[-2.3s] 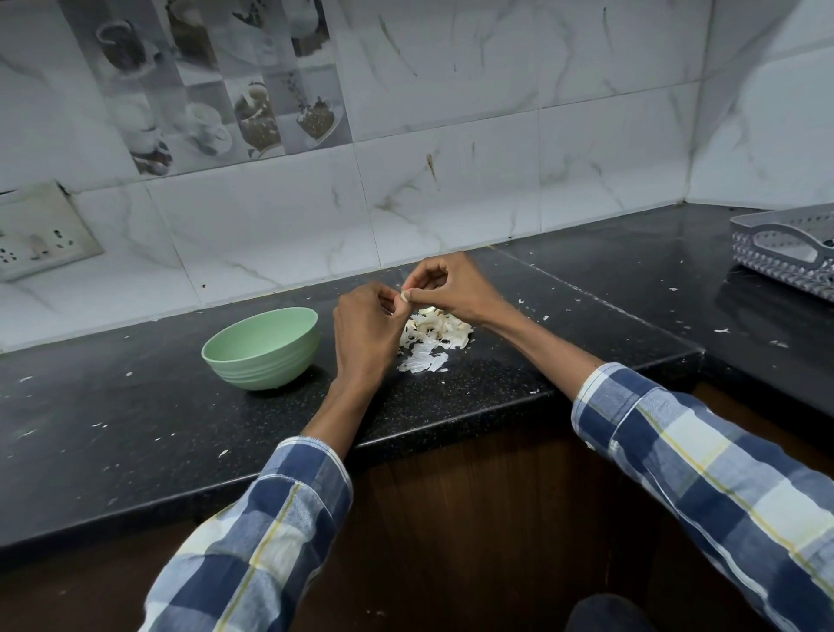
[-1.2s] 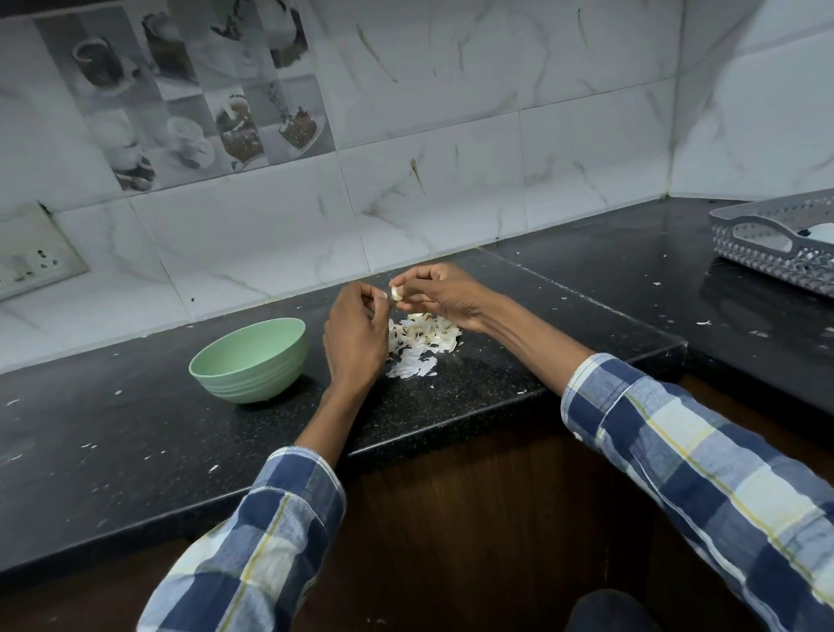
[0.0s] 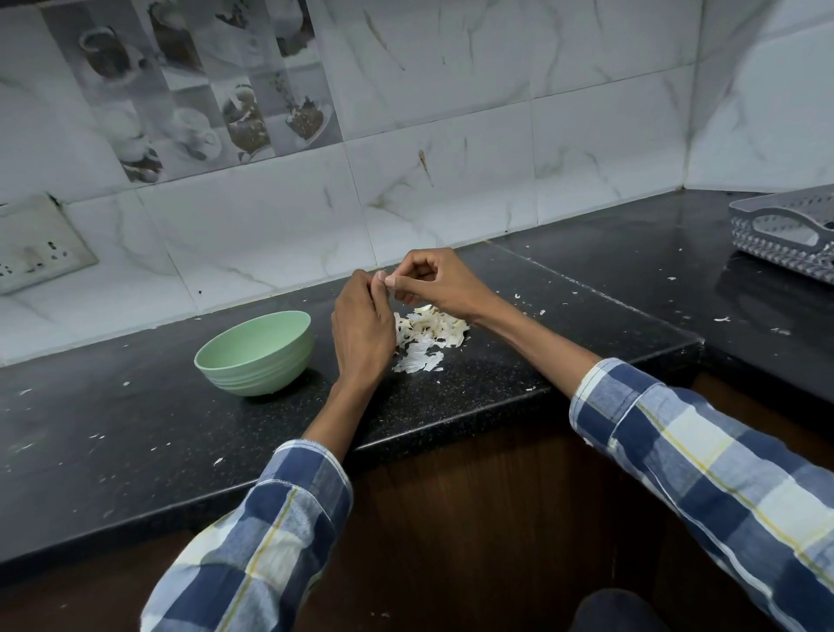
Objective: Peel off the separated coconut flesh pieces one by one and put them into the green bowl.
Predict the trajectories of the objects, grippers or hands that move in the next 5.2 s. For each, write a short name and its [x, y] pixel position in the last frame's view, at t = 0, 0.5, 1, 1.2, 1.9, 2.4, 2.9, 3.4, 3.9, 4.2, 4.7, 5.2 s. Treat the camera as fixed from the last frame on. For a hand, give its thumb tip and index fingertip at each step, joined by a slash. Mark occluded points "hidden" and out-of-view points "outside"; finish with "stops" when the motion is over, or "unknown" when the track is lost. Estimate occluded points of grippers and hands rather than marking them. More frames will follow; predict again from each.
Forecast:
small white garlic clove: [388, 280] [385, 272] [388, 282] [392, 281] [388, 283] [391, 283] [407, 272] [375, 284] hidden hidden hidden hidden
left hand: [375, 270]/[378, 298] [376, 272]/[394, 300] [372, 272]/[382, 298] [377, 271]/[386, 298] [373, 271]/[391, 293] [377, 273]/[391, 299] [386, 283]/[385, 297] [332, 296]/[341, 276] [236, 300]/[255, 318] [346, 283]/[353, 305] [404, 301]/[407, 311] [417, 313]/[416, 304]
right hand: [391, 281]/[398, 286] [389, 274]/[397, 294] [385, 263]/[381, 299] [392, 263]/[399, 295] [392, 272]/[391, 288] [401, 283]/[395, 290] [411, 270]/[403, 273] [376, 283]/[378, 281] [297, 292]/[298, 300] [387, 286]/[393, 292] [438, 328]/[433, 324] [439, 318]/[428, 304]

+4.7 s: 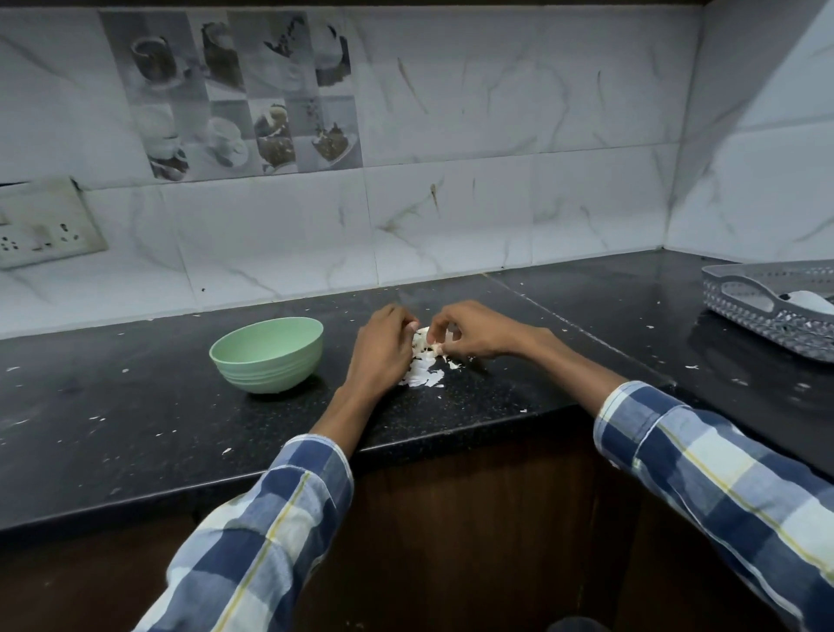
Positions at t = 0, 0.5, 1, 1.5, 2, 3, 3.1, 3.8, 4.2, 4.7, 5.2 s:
small white garlic clove: hidden hidden hidden [423, 318] [482, 317] [484, 346] [485, 349] [484, 350] [462, 328] [434, 301] [427, 299]
left hand: [411, 322]/[413, 330] [422, 333]/[422, 325] [415, 334]/[420, 327] [414, 322]/[419, 320] [412, 323]/[419, 315] [411, 330]/[425, 329] [411, 330]/[425, 330] [411, 333]/[427, 332] [413, 334]/[427, 335] [440, 306]/[438, 311] [418, 301]/[421, 302]
right hand: [439, 350]/[435, 345] [440, 341]/[431, 327] [437, 326]/[433, 321] [420, 320]/[427, 321] [482, 322]/[478, 318] [486, 350]/[487, 346] [486, 353]/[490, 348] [488, 349]/[497, 347] [486, 311]/[491, 312] [441, 299]/[441, 300] [434, 303]/[434, 299]

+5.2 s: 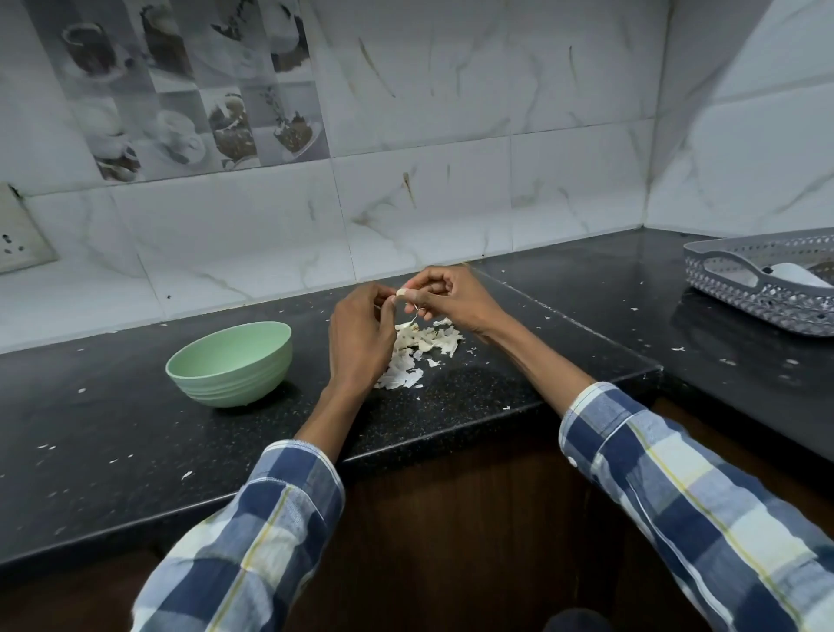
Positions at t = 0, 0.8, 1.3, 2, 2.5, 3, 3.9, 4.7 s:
left hand: [392, 296]/[395, 296] [406, 301]/[394, 312] [401, 308]/[396, 315] [410, 303]/[406, 313] [400, 298]/[402, 299] [395, 302]/[390, 306] [392, 307]/[396, 316] [398, 295]/[393, 292]
right hand: [409, 297]/[409, 292] [407, 308]/[400, 304] [406, 289]/[404, 286] [412, 298]/[409, 290] [407, 303]/[409, 298] [399, 312]/[403, 305] [417, 300]/[407, 293] [406, 305]/[405, 298]

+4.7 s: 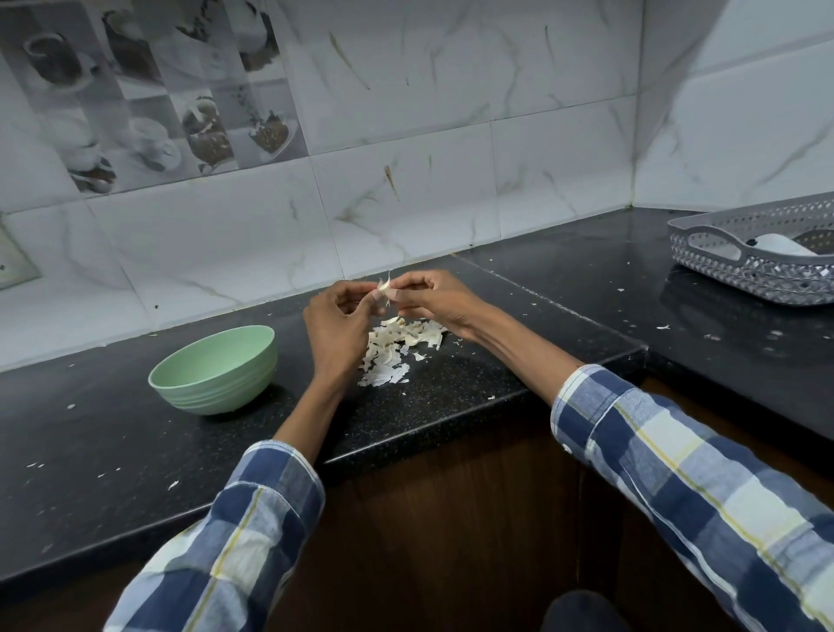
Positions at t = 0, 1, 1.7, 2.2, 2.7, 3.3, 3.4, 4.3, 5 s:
left hand: [380, 290]/[375, 287] [381, 294]/[382, 297] [366, 279]/[370, 296] [372, 280]/[376, 307] [380, 286]/[388, 306] [388, 290]/[385, 310] [401, 299]/[386, 308] [386, 287]/[388, 290] [384, 290]/[383, 286]
right hand: [389, 299]/[389, 292] [390, 294]/[388, 295] [390, 298]/[391, 290] [386, 296]/[384, 295] [392, 292]/[389, 287] [399, 286]/[390, 283] [401, 282]/[392, 279] [391, 303]/[398, 287] [392, 297]/[395, 282]

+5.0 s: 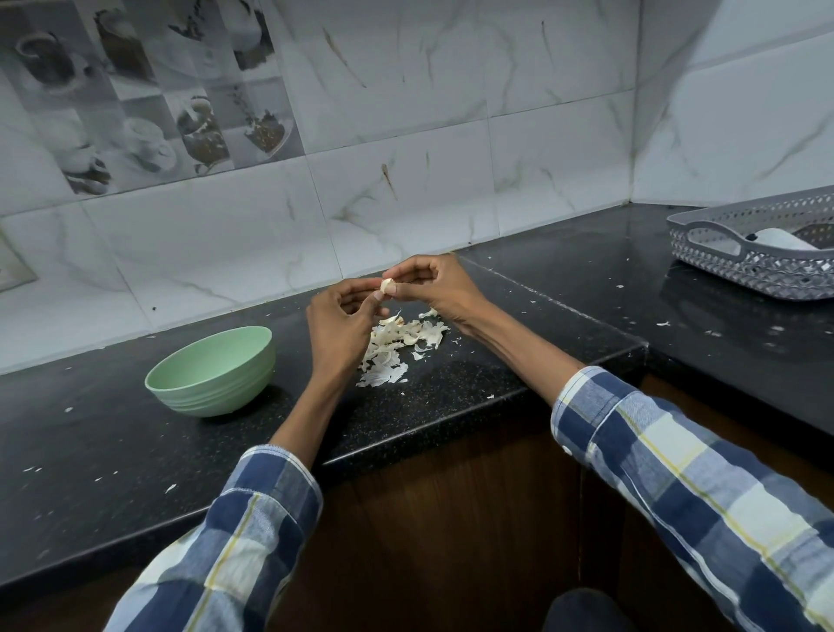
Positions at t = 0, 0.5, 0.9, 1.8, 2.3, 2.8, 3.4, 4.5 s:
small white garlic clove: [387, 285] [387, 293] [382, 293] [342, 300] hidden hidden hidden hidden
left hand: [381, 289]/[381, 286] [385, 293]/[387, 292] [373, 290]/[370, 297] [292, 314]/[302, 297] [200, 319]/[211, 323] [351, 294]/[354, 290] [339, 327]/[356, 312] [373, 311]/[378, 314]
right hand: [390, 296]/[393, 281] [386, 298]/[394, 286] [387, 296]/[386, 288] [343, 300]/[349, 296] [269, 321]/[268, 314] [388, 322]/[386, 322] [386, 315]/[384, 313] [450, 291]/[449, 290]

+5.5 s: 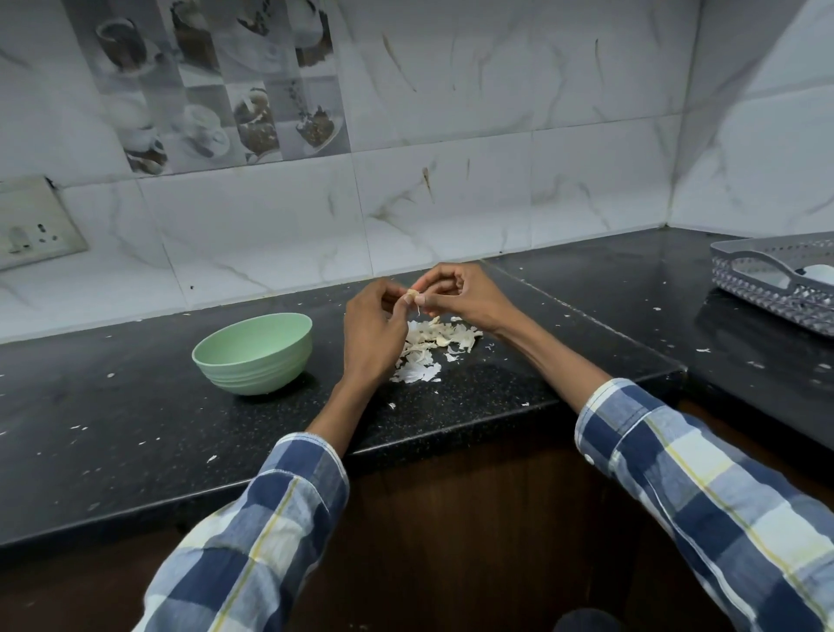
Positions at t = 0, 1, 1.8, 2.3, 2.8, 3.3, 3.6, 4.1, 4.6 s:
left hand: [410, 294]/[413, 298] [431, 317]/[419, 319] [422, 303]/[414, 311] [410, 298]/[413, 298] stops

